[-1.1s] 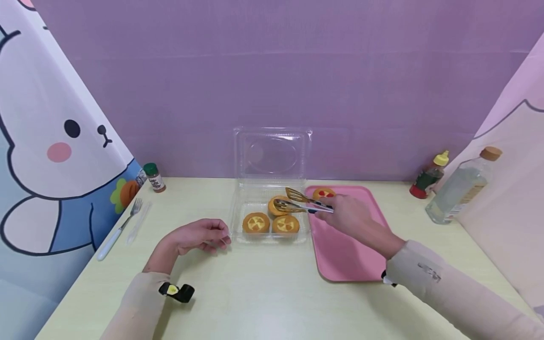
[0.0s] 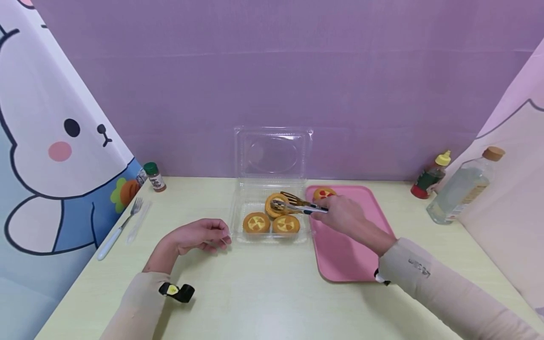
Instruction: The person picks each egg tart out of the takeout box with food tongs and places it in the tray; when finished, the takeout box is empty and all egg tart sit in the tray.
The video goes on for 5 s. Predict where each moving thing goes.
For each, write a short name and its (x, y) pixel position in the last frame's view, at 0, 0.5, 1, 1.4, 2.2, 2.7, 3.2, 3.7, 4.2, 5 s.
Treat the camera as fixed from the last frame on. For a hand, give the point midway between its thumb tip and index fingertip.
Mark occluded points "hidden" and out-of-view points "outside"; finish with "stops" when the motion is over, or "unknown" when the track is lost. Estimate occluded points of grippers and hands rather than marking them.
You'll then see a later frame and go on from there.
metal food tongs: (303, 205) (303, 206) (302, 205) (302, 204) (303, 200) (307, 194) (312, 191) (320, 190) (331, 189) (359, 186)
egg tart with blueberries: (277, 205) (277, 205) (276, 204) (275, 204) (276, 200) (278, 191) (282, 187) (288, 185) (299, 183) (329, 178)
right hand: (310, 210) (310, 212) (311, 210) (310, 210) (312, 208) (316, 203) (321, 200) (329, 198) (343, 197) (374, 198)

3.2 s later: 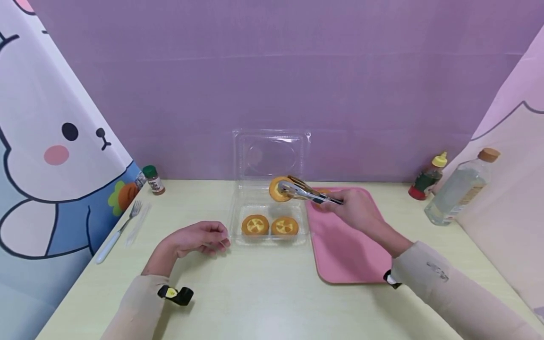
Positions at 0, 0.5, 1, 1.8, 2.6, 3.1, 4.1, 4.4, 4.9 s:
metal food tongs: (310, 193) (319, 192) (329, 191) (357, 187) (376, 196) (376, 201) stops
egg tart with blueberries: (280, 189) (287, 187) (298, 185) (327, 180) (348, 188) (351, 197) stops
right hand: (319, 202) (328, 200) (341, 199) (372, 200) (389, 210) (390, 215) stops

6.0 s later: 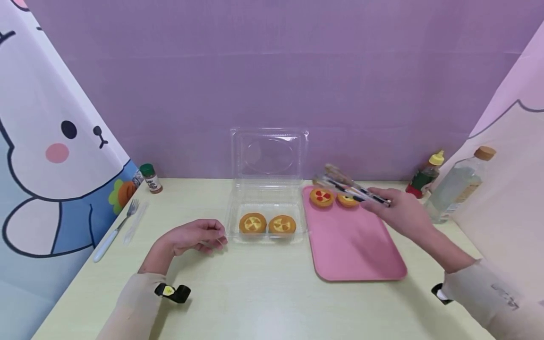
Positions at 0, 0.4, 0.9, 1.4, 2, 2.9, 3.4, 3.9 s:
metal food tongs: (352, 188) (313, 206) (291, 217) (282, 220) (281, 221) (279, 219) stops
right hand: (363, 198) (327, 212) (302, 220) (293, 223) stops

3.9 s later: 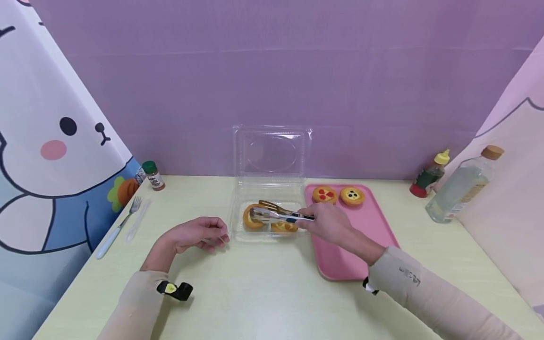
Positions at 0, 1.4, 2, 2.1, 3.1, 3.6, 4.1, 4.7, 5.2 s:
metal food tongs: (283, 214) (288, 205) (295, 202) (297, 201) (318, 196) (326, 189) (356, 190) (367, 203) (361, 214)
egg tart with yellow fruit pieces: (256, 216) (260, 208) (266, 203) (268, 202) (286, 200) (293, 191) (322, 188) (334, 201) (331, 212)
right hand: (294, 220) (303, 212) (309, 210) (310, 210) (334, 205) (342, 201) (376, 203) (387, 218) (381, 228)

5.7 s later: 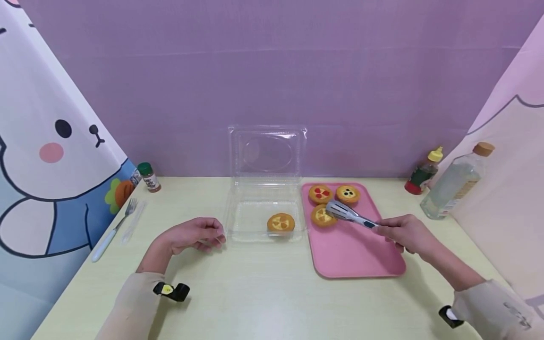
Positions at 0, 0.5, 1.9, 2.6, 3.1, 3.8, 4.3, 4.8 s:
metal food tongs: (353, 215) (352, 216) (361, 199) (324, 206) (313, 216) (306, 216) stops
right hand: (374, 229) (373, 231) (378, 212) (337, 213) (324, 220) (317, 222) stops

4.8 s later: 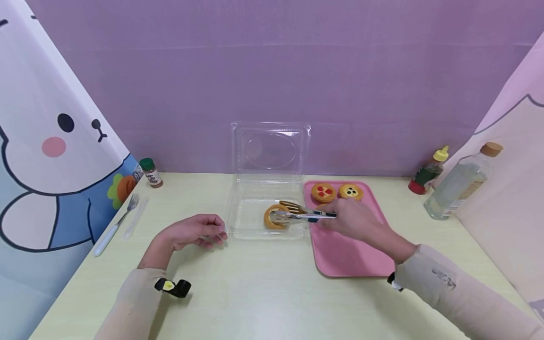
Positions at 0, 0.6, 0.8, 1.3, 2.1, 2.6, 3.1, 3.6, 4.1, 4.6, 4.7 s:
metal food tongs: (303, 214) (304, 212) (304, 212) (306, 208) (314, 202) (334, 200) (357, 195) (384, 202) (390, 214) stops
egg tart with yellow fruit pieces: (277, 217) (277, 216) (277, 215) (277, 211) (282, 203) (301, 198) (320, 192) (350, 195) (360, 208) (359, 214) (359, 214)
right hand: (315, 219) (316, 219) (316, 218) (319, 219) (329, 211) (350, 211) (374, 208) (403, 214) (409, 226) (407, 233) (406, 233)

